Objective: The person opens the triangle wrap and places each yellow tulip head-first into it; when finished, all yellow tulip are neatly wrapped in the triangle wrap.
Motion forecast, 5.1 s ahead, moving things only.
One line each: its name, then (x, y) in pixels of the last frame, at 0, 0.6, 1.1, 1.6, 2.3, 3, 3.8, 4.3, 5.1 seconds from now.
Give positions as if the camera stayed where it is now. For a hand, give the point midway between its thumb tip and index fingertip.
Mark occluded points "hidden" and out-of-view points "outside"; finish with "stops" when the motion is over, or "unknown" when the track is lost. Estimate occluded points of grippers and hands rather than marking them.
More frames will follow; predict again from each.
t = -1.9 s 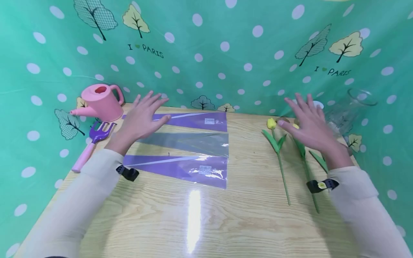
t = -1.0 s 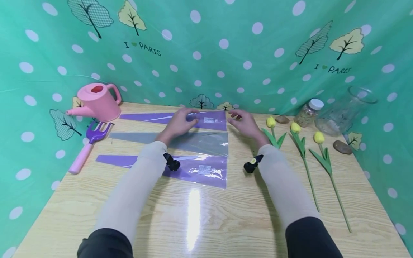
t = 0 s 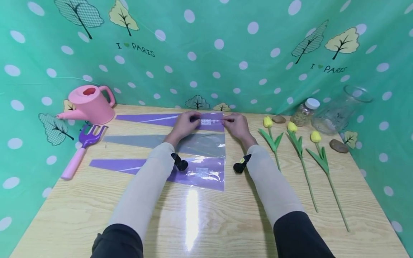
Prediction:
yellow tulip with green stem: (276, 153) (276, 153) (276, 153) (276, 153) (274, 153) (271, 124) (272, 115) (251, 122) (246, 123)
right hand: (219, 120) (219, 116) (257, 128) (280, 153) (275, 157) (265, 129) (263, 115) (244, 121) (237, 123)

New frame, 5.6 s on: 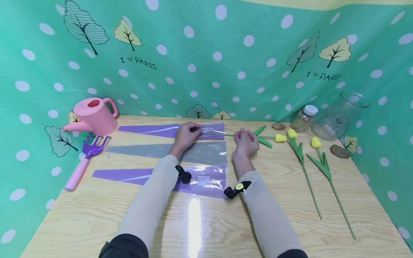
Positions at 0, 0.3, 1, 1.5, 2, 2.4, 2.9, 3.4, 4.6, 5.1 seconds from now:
yellow tulip with green stem: (242, 135) (244, 137) (245, 136) (242, 133) (232, 131) (224, 131) (217, 130) (217, 134) (215, 131) (204, 130)
right hand: (242, 129) (257, 131) (263, 133) (261, 130) (250, 128) (240, 128) (231, 128) (235, 127) (246, 129) (237, 127)

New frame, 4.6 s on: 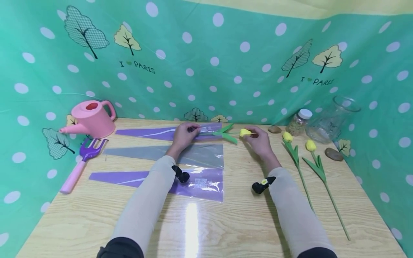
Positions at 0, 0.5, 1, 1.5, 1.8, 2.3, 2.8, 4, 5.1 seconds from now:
yellow tulip with green stem: (212, 133) (202, 133) (195, 134) (188, 134) (187, 133) (185, 130) stops
left hand: (197, 128) (198, 129) (200, 129) (200, 129) (199, 129) (199, 126) (195, 122) (203, 153) (199, 150)
right hand: (243, 132) (234, 130) (225, 131) (218, 132) (216, 131) (224, 137) (217, 152) (218, 152) (233, 143)

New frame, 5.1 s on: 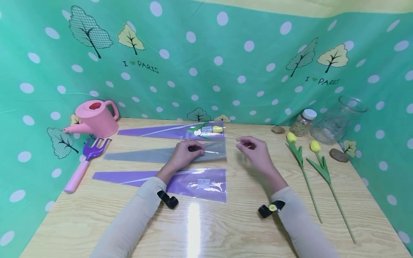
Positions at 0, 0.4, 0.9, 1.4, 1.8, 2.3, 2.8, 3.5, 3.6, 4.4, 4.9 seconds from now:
yellow tulip with green stem: (302, 168) (302, 168) (303, 169) (301, 169) (299, 156) (291, 137) (264, 140) (244, 147) (239, 149) stops
right hand: (236, 143) (284, 156) (309, 172) (306, 173) (298, 163) (284, 142) (256, 141) (235, 149) (234, 149) (260, 140) (254, 138)

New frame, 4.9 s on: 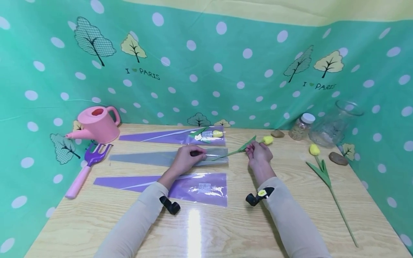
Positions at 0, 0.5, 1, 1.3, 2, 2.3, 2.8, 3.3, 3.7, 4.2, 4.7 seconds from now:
yellow tulip with green stem: (237, 151) (230, 151) (219, 154) (218, 156) (217, 157) (217, 157) (212, 156) (202, 157) (194, 157) (187, 156) (182, 155)
right hand: (254, 141) (250, 144) (237, 150) (235, 152) (254, 150) (251, 153) (245, 153) (232, 156) (227, 157) (222, 158) (231, 156)

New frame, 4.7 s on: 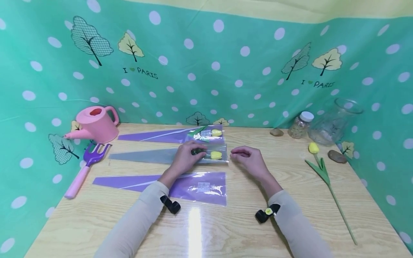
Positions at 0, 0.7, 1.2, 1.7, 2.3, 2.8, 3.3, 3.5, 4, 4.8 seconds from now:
purple triangular flower wrap: (177, 186) (177, 186) (177, 186) (178, 186) (179, 184) (178, 182) (177, 182) (177, 182) (177, 182) (179, 178)
yellow tulip with green stem: (329, 186) (329, 186) (329, 186) (329, 186) (329, 186) (329, 186) (329, 186) (333, 190) (326, 181) (296, 163)
left hand: (204, 152) (200, 174) (200, 181) (202, 182) (201, 181) (200, 177) (199, 177) (199, 177) (199, 176) (201, 171)
right hand: (230, 155) (223, 186) (220, 186) (222, 184) (226, 174) (302, 174) (335, 191) (332, 190) (320, 181) (288, 163)

